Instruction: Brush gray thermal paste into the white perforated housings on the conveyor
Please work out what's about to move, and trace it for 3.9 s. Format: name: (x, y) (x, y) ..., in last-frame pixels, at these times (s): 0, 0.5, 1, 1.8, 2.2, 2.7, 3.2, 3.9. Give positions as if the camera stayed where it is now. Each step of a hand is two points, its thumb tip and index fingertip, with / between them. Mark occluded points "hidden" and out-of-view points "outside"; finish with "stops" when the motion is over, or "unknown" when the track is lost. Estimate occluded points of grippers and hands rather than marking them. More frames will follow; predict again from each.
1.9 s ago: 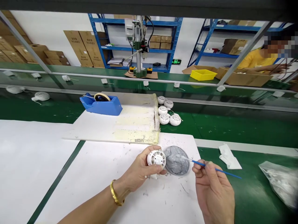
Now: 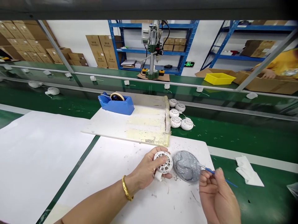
thin blue paste brush: (217, 175) (225, 175) (231, 176) (226, 172) (221, 169) (218, 168) (224, 173) (226, 173)
white perforated housing: (163, 162) (103, 116) (85, 101) stops
white perforated housing: (187, 124) (187, 124) (187, 124) (193, 114) (154, 137) (160, 150) (166, 155) (174, 157)
left hand: (168, 156)/(167, 152) (106, 114)/(104, 111) (137, 107)/(137, 100) (192, 119)/(192, 108) (147, 127)/(155, 128) (158, 150)/(158, 139) (164, 148)/(164, 147) (175, 165)/(170, 149)

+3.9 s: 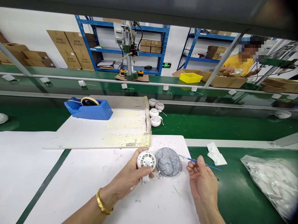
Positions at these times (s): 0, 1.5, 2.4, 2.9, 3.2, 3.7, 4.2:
thin blue paste brush: (199, 163) (189, 168) (208, 166) (199, 163) (197, 163) (194, 159) (192, 160)
white perforated housing: (146, 161) (139, 167) (91, 124) (63, 98) stops
white perforated housing: (156, 121) (156, 121) (156, 121) (156, 121) (158, 121) (145, 114) (131, 150)
right hand: (201, 156)/(196, 162) (187, 162)/(185, 167) (203, 162)/(202, 164) (189, 161)/(190, 158) (186, 161)/(188, 159) (189, 156)/(189, 156) (192, 156)/(192, 159)

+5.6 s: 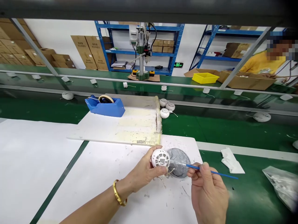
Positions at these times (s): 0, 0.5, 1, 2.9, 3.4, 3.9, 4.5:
thin blue paste brush: (205, 170) (200, 173) (205, 176) hidden hidden (216, 169) (213, 169)
white perforated housing: (161, 160) (160, 160) (159, 161) hidden (75, 105) stops
white perforated housing: (164, 113) (164, 113) (164, 113) (164, 113) (164, 113) (166, 112) (140, 128)
right hand: (204, 164)/(200, 168) (191, 167)/(190, 169) (190, 171)/(191, 171) unknown

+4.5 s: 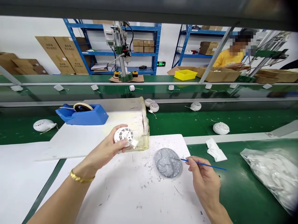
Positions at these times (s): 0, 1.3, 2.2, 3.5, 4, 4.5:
thin blue paste brush: (200, 164) (202, 164) (187, 175) (193, 170) (204, 166) (208, 168)
white perforated housing: (123, 136) (139, 168) (142, 173) (135, 179) (72, 149) outside
left hand: (128, 139)/(127, 127) (141, 159)/(144, 156) (155, 180)/(151, 158) (148, 165)/(148, 160) (81, 139)/(80, 135) (74, 123)/(65, 117)
right hand: (190, 161)/(190, 159) (196, 158)/(196, 161) (181, 170)/(180, 172) (191, 161)/(190, 168) (204, 160)/(203, 165) (198, 163)/(198, 162)

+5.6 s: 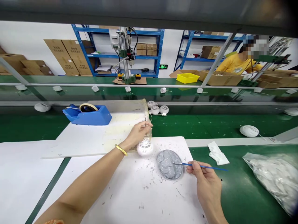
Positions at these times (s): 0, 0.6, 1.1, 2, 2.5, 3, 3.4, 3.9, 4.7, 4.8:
thin blue paste brush: (200, 166) (203, 167) (207, 169) (205, 168) (195, 169) (185, 173) (186, 176) (201, 179) (198, 179) (197, 179)
white perforated housing: (145, 147) (121, 184) (126, 195) (136, 173) (141, 174) (143, 175) (142, 175) (142, 175) (157, 166) (159, 164)
left hand: (151, 125)/(153, 126) (128, 183)/(134, 160) (137, 211)/(138, 176) (140, 163)/(141, 156) (154, 185)/(148, 157) (157, 187)/(151, 159) (157, 185)/(150, 159) (158, 191)/(149, 158) unknown
right hand: (194, 162)/(194, 163) (197, 163)/(199, 165) (199, 164)/(202, 166) (199, 163)/(202, 166) (193, 164)/(192, 167) (175, 169)/(178, 171) (173, 173)/(174, 173) (194, 172)/(194, 174) unknown

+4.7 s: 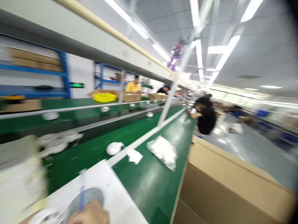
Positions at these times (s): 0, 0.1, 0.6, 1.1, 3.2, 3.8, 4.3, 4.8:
thin blue paste brush: (107, 211) (107, 211) (106, 213) (87, 219) (130, 181) (127, 183) (122, 182) (124, 181)
white perforated housing: (115, 148) (115, 148) (115, 148) (115, 148) (73, 175) (21, 184) outside outside

